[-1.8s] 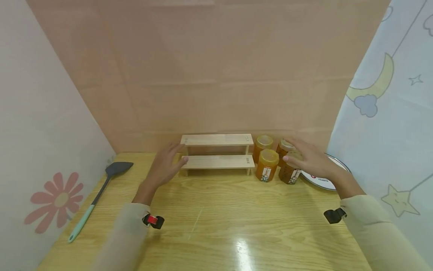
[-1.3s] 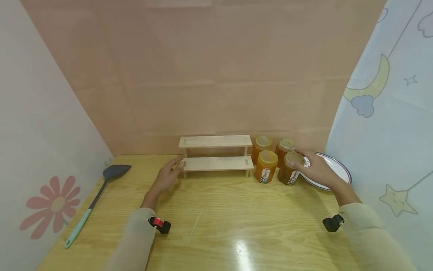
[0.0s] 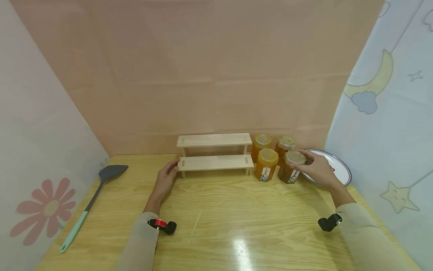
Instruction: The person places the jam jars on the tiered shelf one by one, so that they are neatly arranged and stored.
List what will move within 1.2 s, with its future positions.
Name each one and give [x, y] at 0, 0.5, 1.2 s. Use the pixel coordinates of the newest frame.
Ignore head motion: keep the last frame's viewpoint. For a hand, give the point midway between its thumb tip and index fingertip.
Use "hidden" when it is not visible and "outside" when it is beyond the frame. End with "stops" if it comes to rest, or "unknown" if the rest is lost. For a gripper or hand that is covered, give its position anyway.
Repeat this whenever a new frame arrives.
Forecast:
dark amber jam jar: [291, 168] [295, 163] [284, 139]
right hand: [299, 158] [305, 153] [291, 126]

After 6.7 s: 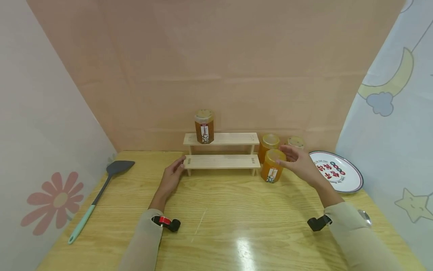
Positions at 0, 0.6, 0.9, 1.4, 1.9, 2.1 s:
orange jam jar: [273, 166] [273, 166] [273, 166] [276, 163] [272, 150] [267, 146]
right hand: [283, 154] [280, 157] [280, 157] [283, 154] [279, 140] [274, 135]

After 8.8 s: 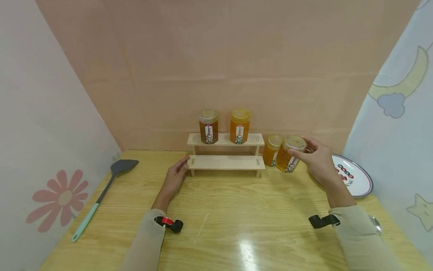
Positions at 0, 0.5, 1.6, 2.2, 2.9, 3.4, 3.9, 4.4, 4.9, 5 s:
dark amber jam jar: [290, 154] [275, 154] [240, 153] [227, 155] [221, 156] [218, 155] [219, 155] [214, 154] [210, 152] [210, 152]
right hand: [298, 145] [281, 144] [242, 144] [228, 146] [222, 147] [222, 145] [225, 146] [220, 145] [216, 143] [216, 143]

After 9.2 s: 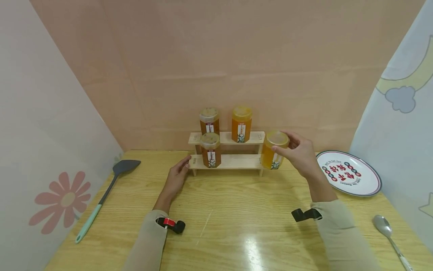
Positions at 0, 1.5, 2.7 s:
orange jam jar: [274, 151] [244, 152] [242, 151]
right hand: [279, 140] [247, 141] [251, 143]

